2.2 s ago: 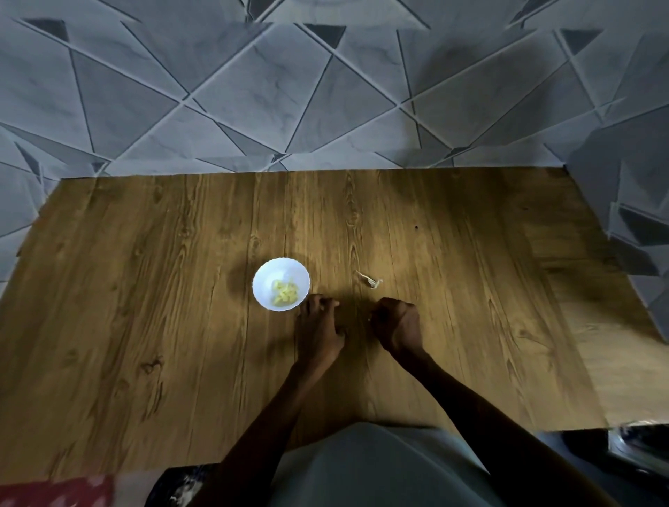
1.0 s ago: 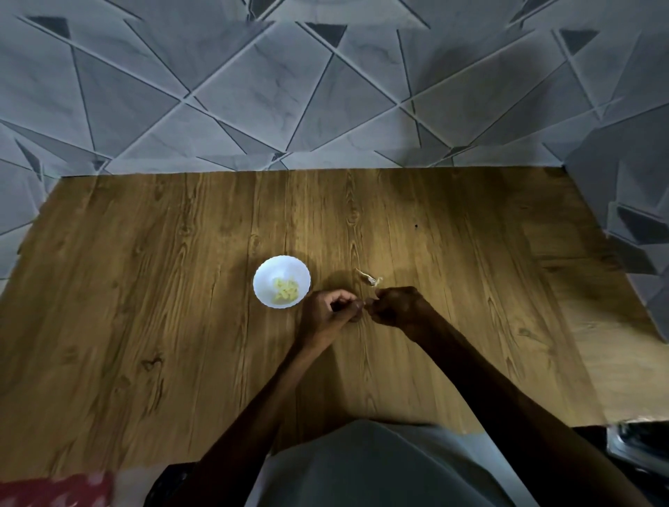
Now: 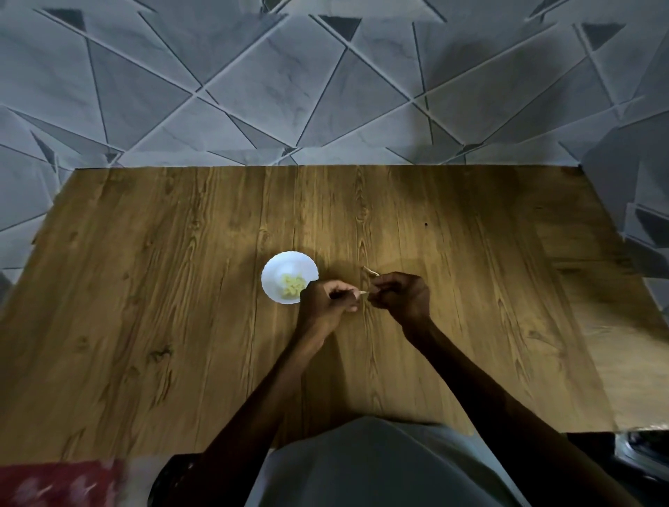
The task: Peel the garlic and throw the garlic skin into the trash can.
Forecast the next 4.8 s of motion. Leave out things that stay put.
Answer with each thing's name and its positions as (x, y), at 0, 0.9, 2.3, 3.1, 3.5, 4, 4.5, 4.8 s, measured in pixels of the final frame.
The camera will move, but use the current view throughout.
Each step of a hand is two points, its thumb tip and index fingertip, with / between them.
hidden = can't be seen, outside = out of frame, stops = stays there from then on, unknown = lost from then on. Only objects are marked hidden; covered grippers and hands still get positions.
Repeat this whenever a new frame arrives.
left hand: (354, 293)/(356, 291) (350, 294)/(356, 293) (345, 313)/(342, 316) (332, 319)/(334, 319) (325, 323)/(326, 325) (324, 324)/(332, 320) (323, 310)/(327, 311) (320, 316)/(320, 311)
right hand: (377, 290)/(375, 285) (368, 287)/(367, 292) (377, 293)/(373, 297) (361, 305)/(352, 295) (361, 322)/(353, 314) (361, 326)/(346, 311) (359, 319)/(345, 312) (350, 320)/(338, 316)

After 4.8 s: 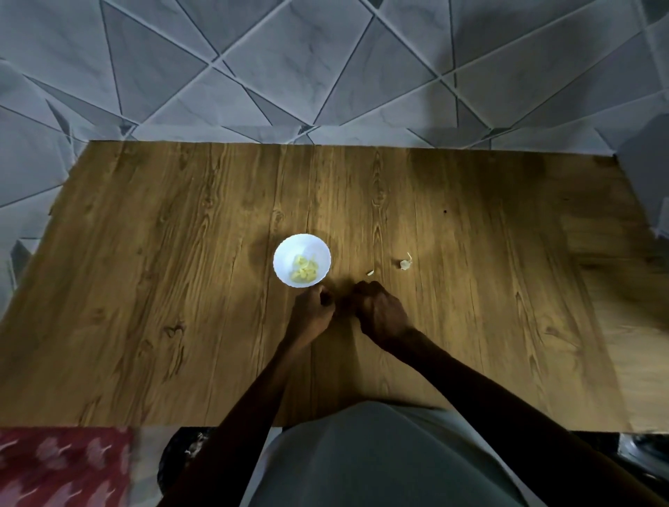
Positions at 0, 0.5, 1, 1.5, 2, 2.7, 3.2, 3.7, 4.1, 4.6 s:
garlic skin with dry stalk: (405, 263) (405, 263) (405, 263) (401, 261) (352, 304) (336, 324) (345, 368) (313, 374) (307, 376) (308, 389)
left hand: (332, 300)/(332, 295) (339, 295)/(352, 296) (351, 285)/(361, 282) (342, 285)/(356, 282) (346, 288)/(359, 286) (332, 306)/(344, 302) (339, 339)/(348, 335) (307, 347)/(316, 343) (305, 347)/(316, 343) (312, 356)/(323, 355)
right hand: (362, 306)/(350, 301) (376, 307)/(372, 290) (384, 276)/(379, 276) (391, 262)/(390, 268) (412, 272)/(403, 266) (376, 347)/(373, 346) (356, 362)/(343, 361) (398, 337)/(389, 332) (377, 380)/(373, 379) (367, 383)/(361, 375)

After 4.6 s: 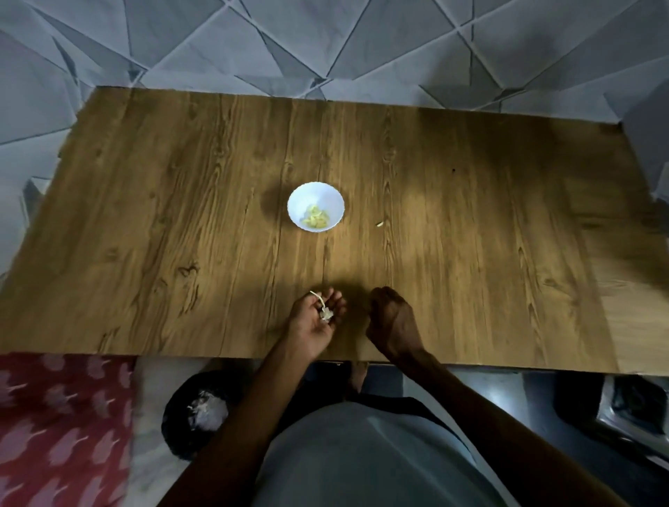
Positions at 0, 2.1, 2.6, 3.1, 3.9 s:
right hand: (375, 322)/(370, 313) (138, 456)/(136, 451) (219, 337)/(208, 334) (405, 233)/(400, 230) (398, 214)/(392, 213)

